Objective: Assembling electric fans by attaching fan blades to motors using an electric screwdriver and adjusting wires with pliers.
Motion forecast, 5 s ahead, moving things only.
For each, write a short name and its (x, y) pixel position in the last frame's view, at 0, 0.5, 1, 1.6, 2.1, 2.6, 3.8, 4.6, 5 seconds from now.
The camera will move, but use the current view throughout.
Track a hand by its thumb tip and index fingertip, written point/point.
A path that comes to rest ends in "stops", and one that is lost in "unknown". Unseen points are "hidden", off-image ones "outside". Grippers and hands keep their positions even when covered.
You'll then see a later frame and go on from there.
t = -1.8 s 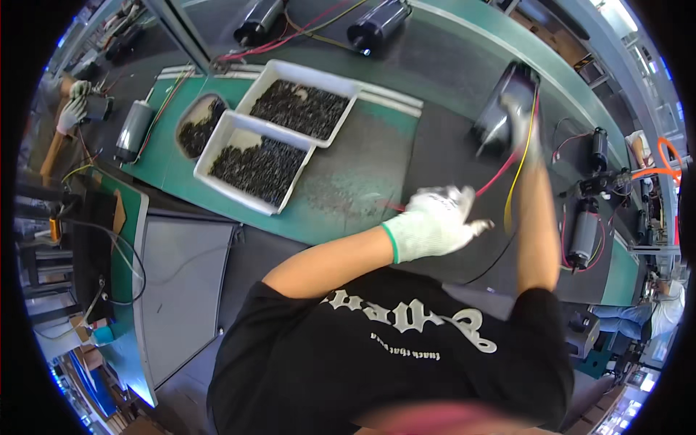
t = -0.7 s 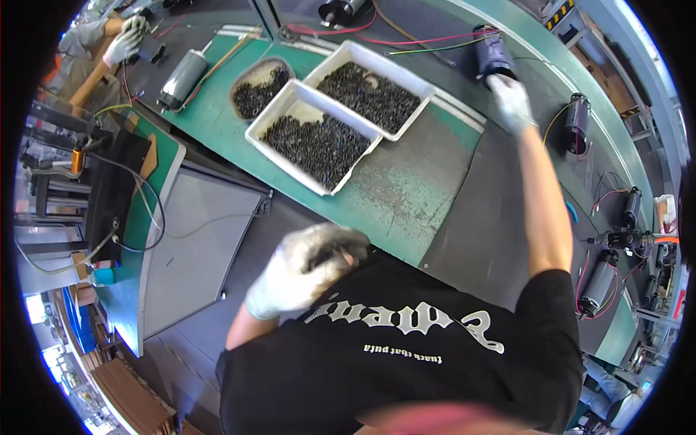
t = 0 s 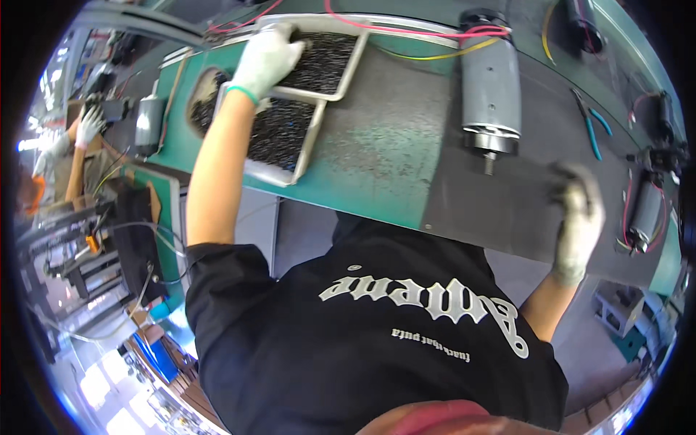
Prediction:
grey cylindrical motor with wires: (489, 87) (489, 87) (489, 87) (489, 87) (489, 87) (482, 123) (487, 89) (480, 86) (480, 86)
grey and black power screwdriver: (661, 159) (655, 138) (634, 176) (613, 185) (578, 199) (564, 161) (615, 171) (617, 199) (615, 198)
left hand: (302, 41)/(294, 33) (300, 47)/(303, 33) (485, 136)/(505, 136) (496, 154)/(512, 165) (496, 169)/(503, 211) (474, 154)/(491, 167) (496, 178)/(476, 167) (273, 124)/(271, 112) (480, 158)/(498, 158)
right hand: (572, 182)/(566, 164) (654, 148)/(652, 128) (661, 165)/(663, 120) (648, 198)/(650, 145) (631, 213)/(632, 167) (628, 175)/(622, 146) (637, 162)/(639, 141) (623, 185)/(637, 168) unknown

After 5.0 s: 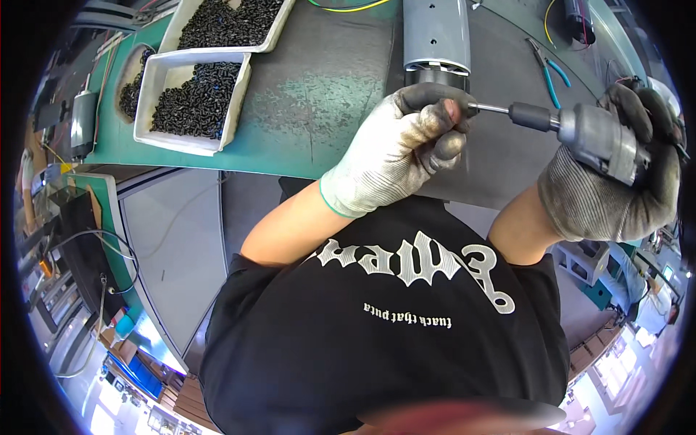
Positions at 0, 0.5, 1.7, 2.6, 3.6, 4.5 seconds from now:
grey cylindrical motor with wires: (436, 38) (436, 38) (451, 70) (446, 57) (442, 38) (442, 38)
grey and black power screwdriver: (604, 141) (568, 150) (531, 110) (624, 119) hidden (641, 102)
blue-handled pliers: (548, 70) (548, 70) (548, 70) (548, 70) (574, 97) (576, 108)
left hand: (441, 102)/(461, 103) (448, 121)/(456, 135) (462, 118)/(459, 127) (425, 103)/(448, 121) (133, 95)/(128, 88) (132, 81)/(128, 79)
right hand: (668, 179)/(674, 154) (640, 160)/(642, 128) (552, 86)/(555, 69) (644, 134)/(657, 142) (570, 105)/(579, 102) (569, 108)/(576, 107)

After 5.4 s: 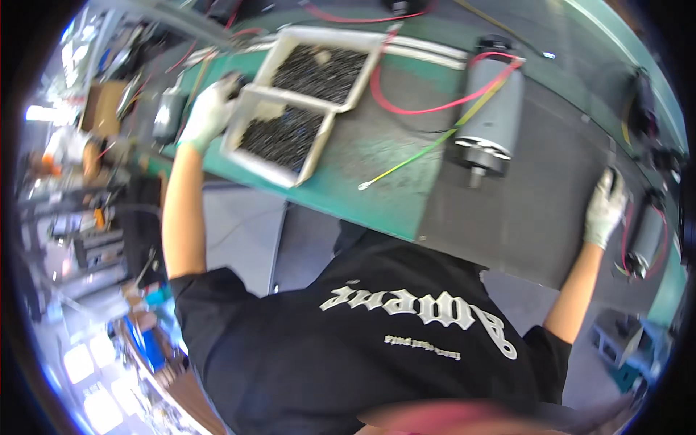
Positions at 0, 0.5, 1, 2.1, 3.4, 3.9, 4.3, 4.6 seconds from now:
grey cylindrical motor with wires: (492, 109) (492, 109) (492, 109) (492, 109) (505, 140) (545, 196) (548, 205) (579, 149)
blue-handled pliers: (611, 174) (608, 169) (611, 168) (574, 157) (586, 129) (615, 201) (600, 153) (598, 157)
small black retaining ring: hidden hidden hidden (513, 113) hidden (556, 162) (545, 196) hidden
left hand: (239, 94)/(236, 80) (233, 100)/(240, 95) (221, 104)/(226, 97) (488, 107)/(484, 91) (539, 69)/(495, 51) (539, 252)/(590, 169) (505, 283)/(564, 172) (577, 194)/(580, 95)
right hand: (607, 173)/(615, 168) (603, 171)/(610, 166) (604, 169)/(611, 165) (571, 171)/(588, 130) (575, 143)/(567, 115) (626, 234)/(634, 177) (590, 152)/(608, 135) (492, 199)/(512, 160)

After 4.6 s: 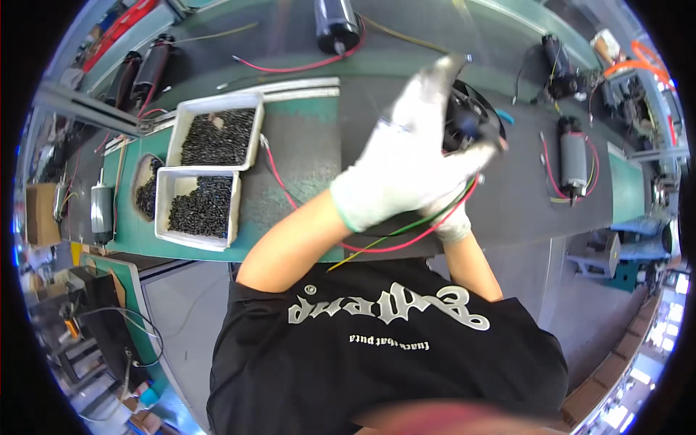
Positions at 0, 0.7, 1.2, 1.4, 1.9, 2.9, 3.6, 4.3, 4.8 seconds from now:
grey cylindrical motor with wires: (465, 125) (507, 54) stops
grey cylindrical motor with wires: (337, 22) (337, 22) (311, 30) (332, 55) (380, 135) (393, 148) stops
grey and black power screwdriver: (574, 84) (574, 84) (574, 84) (574, 84) (574, 84) (536, 179) (546, 144) (502, 201) (510, 203)
left hand: (477, 164)/(451, 77) (348, 207)/(337, 183) (375, 90)/(350, 77) (458, 184)/(445, 175) (227, 118)/(220, 108) (284, 144)/(284, 127) (374, 192)/(383, 182) (403, 213)/(413, 210) (412, 212)/(420, 216)
right hand: (405, 198)/(413, 157) (356, 12)/(376, 9) (313, 30)/(332, 19) (345, 58)/(362, 26) (417, 140)/(441, 112) (582, 186)/(589, 138) (565, 175)/(565, 152) (531, 204)/(529, 175) (535, 200)/(541, 153)

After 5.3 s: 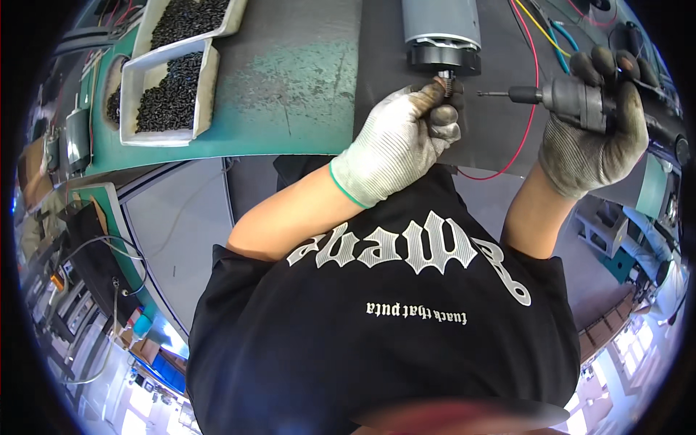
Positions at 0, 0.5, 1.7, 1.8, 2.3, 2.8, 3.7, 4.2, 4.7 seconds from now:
grey cylindrical motor with wires: (442, 30) (431, 45) (464, 40) (464, 37) outside (416, 3) stops
grey and black power screwdriver: (593, 107) (549, 88) (547, 82) (549, 84) (591, 72) (604, 103) (594, 111) (599, 118) (608, 130)
left hand: (438, 80)/(451, 93) (434, 87)/(450, 98) (474, 95)/(475, 100) (468, 94)/(470, 99) (422, 75)/(449, 91) (170, 67)/(159, 71) (149, 85)/(140, 88) (430, 91)/(459, 79) (431, 86)/(452, 99)
right hand: (639, 122)/(628, 73) (632, 104)/(625, 58) (571, 80)/(562, 50) (564, 71)/(558, 40) (596, 61)/(593, 38) (610, 89)/(608, 69) (607, 89)/(605, 66) unknown

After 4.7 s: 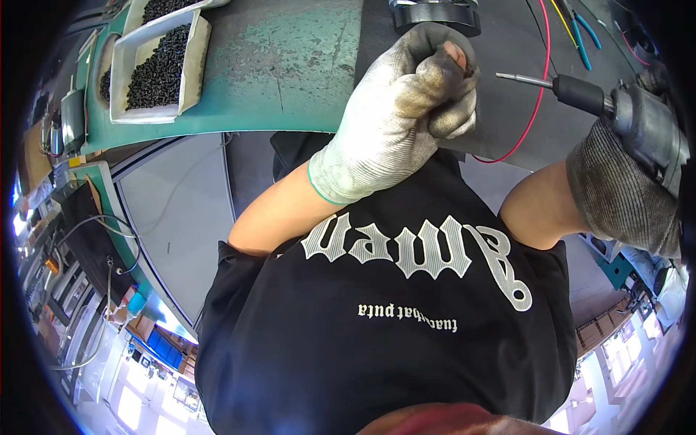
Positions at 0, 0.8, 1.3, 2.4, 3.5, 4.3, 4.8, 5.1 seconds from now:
grey cylindrical motor with wires: (435, 13) (432, 13) (434, 14) outside stops
grey and black power screwdriver: (647, 128) (583, 47) (564, 44) hidden hidden hidden hidden hidden
left hand: (439, 50)/(463, 68) (425, 33)/(451, 50) (426, 39)/(451, 55) (301, 47)/(289, 47) (91, 77)/(92, 74) (87, 75)/(88, 72) stops

